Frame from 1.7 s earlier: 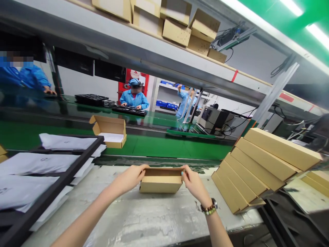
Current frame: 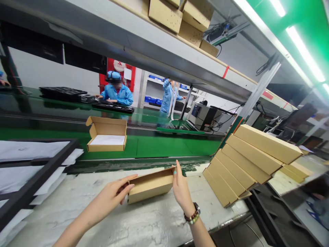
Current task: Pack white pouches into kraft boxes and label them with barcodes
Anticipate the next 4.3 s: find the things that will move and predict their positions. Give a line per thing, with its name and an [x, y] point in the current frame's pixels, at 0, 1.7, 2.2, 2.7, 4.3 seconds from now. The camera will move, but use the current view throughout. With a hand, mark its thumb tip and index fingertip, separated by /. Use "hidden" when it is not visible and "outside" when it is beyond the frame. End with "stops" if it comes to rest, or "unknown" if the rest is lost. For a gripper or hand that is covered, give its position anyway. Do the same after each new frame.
kraft cardboard box: [151, 185] [145, 194] stops
white barcode label: hidden hidden outside outside [142, 224]

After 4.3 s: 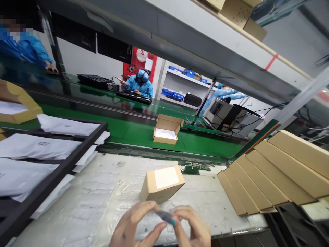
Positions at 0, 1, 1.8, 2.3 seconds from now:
white barcode label: [165, 217] [164, 177] stops
left hand: [155, 220]/[147, 208] [155, 190]/[153, 181] [155, 191]/[155, 182] [156, 190]/[156, 182]
right hand: [180, 208]/[177, 210] [168, 163]/[175, 170] stops

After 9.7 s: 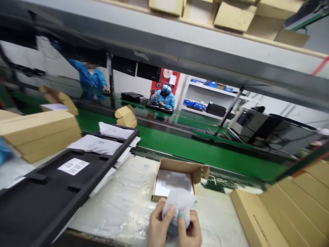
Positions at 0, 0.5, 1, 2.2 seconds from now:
white pouch with logo: [178, 207] [176, 222] [170, 185] [179, 183]
left hand: [174, 207]/[174, 216] [166, 202]/[166, 204] [163, 194]/[161, 181] [161, 171]/[166, 163]
right hand: [183, 213]/[183, 225] [179, 230]/[180, 215] [175, 189]/[169, 181] [202, 182]/[196, 173]

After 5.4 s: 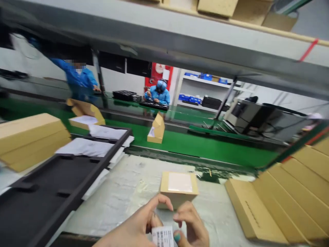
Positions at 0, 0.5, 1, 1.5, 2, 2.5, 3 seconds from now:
white barcode label: [163, 237] outside [178, 241] [174, 218] [186, 188] [182, 188] [181, 187]
left hand: outside/[167, 215] outside/[174, 225] [167, 228]/[169, 232] [167, 213]/[160, 198] [167, 197]/[161, 173] [165, 198]/[161, 189] [165, 198]/[164, 190]

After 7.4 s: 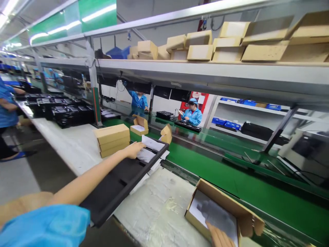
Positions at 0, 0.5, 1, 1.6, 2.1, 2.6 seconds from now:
white pouch with logo: [144, 155] [156, 171] outside outside [216, 240] [223, 245]
left hand: [144, 155]/[147, 150] [153, 174]/[167, 177] outside outside outside [210, 232]/outside

